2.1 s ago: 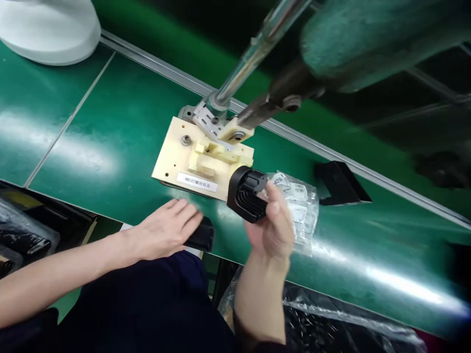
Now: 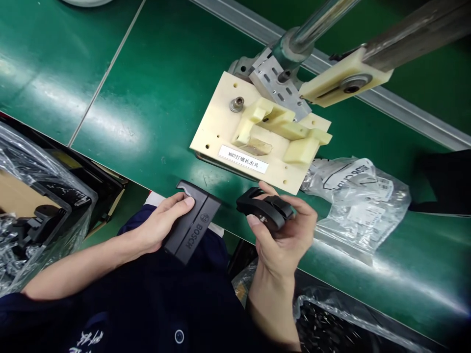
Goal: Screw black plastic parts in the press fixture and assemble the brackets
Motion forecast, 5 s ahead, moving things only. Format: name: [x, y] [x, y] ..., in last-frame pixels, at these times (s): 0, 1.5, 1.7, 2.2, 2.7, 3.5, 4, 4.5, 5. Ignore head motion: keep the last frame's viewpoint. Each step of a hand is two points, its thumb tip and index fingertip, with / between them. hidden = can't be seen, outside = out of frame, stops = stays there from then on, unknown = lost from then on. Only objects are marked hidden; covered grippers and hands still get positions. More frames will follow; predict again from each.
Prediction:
black Bosch bracket housing: [191, 223] [177, 239] [180, 244] [179, 243] [180, 244] [179, 219] [167, 209] [186, 221] outside
black curved clamp arm: [266, 209] [209, 241] [208, 237] [206, 231] [205, 232] [189, 257] [226, 222] [276, 284] hidden
left hand: [200, 195]/[196, 206] [203, 217]/[191, 219] [201, 216]/[197, 237] [199, 215]/[193, 231] [192, 214]/[196, 238] [203, 208]/[189, 215] [182, 208]/[177, 200] [225, 263]/[238, 216] [226, 233]/[256, 234]
right hand: [248, 213]/[281, 197] [221, 245]/[220, 248] [219, 237]/[221, 243] [215, 232]/[221, 238] [215, 240]/[219, 242] [205, 261]/[204, 271] [212, 228]/[232, 185] [242, 306]/[242, 265] outside

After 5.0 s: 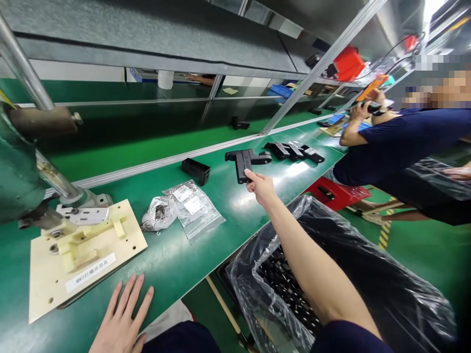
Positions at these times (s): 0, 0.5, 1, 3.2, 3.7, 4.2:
black Bosch bracket housing: [241, 163] [180, 131] [162, 138] stops
black curved clamp arm: [261, 159] [190, 126] hidden hidden hidden hidden
black Bosch bracket housing: [196, 171] [196, 171] [196, 171] [115, 334] [112, 316] [123, 302]
left hand: [145, 318]/[154, 288] [155, 304]/[154, 278] [153, 312]/[154, 279] [93, 330]/[107, 314] [66, 327]/[88, 315] [111, 329]/[93, 310]
right hand: [242, 167]/[246, 176] [186, 127]/[185, 132] [175, 134]/[175, 138] unknown

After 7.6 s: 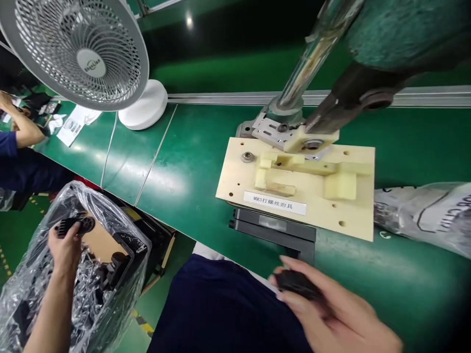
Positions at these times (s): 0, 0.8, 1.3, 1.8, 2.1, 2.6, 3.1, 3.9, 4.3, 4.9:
black curved clamp arm: [75, 226] [166, 240] [337, 268] [300, 179] [295, 185] stops
round black knob: [298, 284] [221, 290] [338, 282] [277, 181] [277, 187] stops
small metal screw: hidden hidden hidden hidden hidden hidden [408, 272] [345, 346] [298, 330] [273, 304]
right hand: [277, 277]/[280, 254] [217, 295]/[235, 255] [320, 288]/[412, 263] [292, 190]/[282, 164] [370, 217]/[366, 194] [448, 242]/[441, 246] [431, 266]/[414, 262] [350, 346]/[339, 345] [299, 318]/[290, 322] [276, 314]/[273, 312]

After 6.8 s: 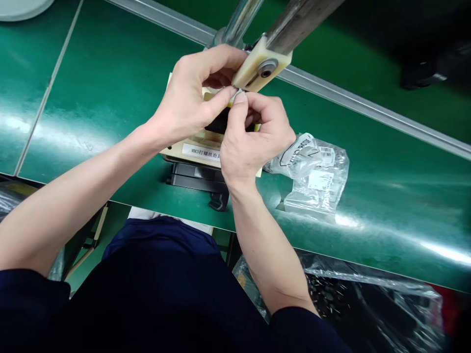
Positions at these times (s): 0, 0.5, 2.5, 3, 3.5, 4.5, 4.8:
black curved clamp arm: [219, 121] [219, 121] [219, 121] [219, 121] [219, 121] [214, 206] [219, 213]
left hand: [227, 93]/[255, 79] [233, 89]/[256, 74] [222, 99]/[237, 71] [153, 106]/[160, 82] [131, 149]/[139, 145] [222, 232]/[229, 181] [217, 229]/[239, 196]
right hand: [237, 91]/[228, 102] [242, 87]/[241, 106] unknown

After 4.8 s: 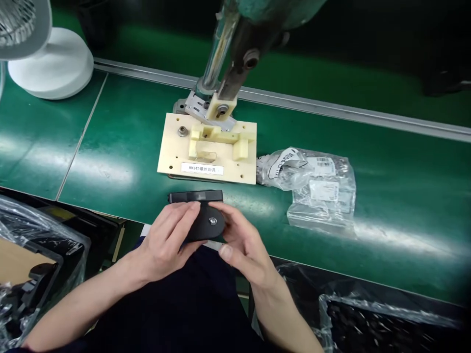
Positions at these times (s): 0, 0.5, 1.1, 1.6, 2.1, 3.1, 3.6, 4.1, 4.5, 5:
black Bosch bracket housing: [195, 197] [207, 203] [207, 223] [200, 253] [176, 240] [168, 241] [168, 252] [163, 241] [168, 247] [173, 255]
black curved clamp arm: [204, 223] [261, 221] [256, 209] [248, 208] [241, 240] [201, 237] [191, 239] [198, 234] [194, 246] [196, 235]
left hand: [205, 238]/[207, 205] [199, 208]/[195, 193] [212, 240]/[200, 211] [200, 240]/[201, 256] [172, 238]/[184, 219] [179, 228]/[183, 227] [176, 232]/[183, 235] [169, 220]/[181, 230] [174, 229]/[185, 233] [180, 232]/[189, 232]
right hand: [217, 242]/[210, 206] [274, 232]/[249, 222] [267, 206]/[248, 205] [256, 202]/[240, 205] [241, 246]/[232, 242] [188, 245]/[204, 246] [197, 243]/[211, 255] [186, 247]/[206, 250] [188, 254]/[210, 257] [200, 235]/[216, 249]

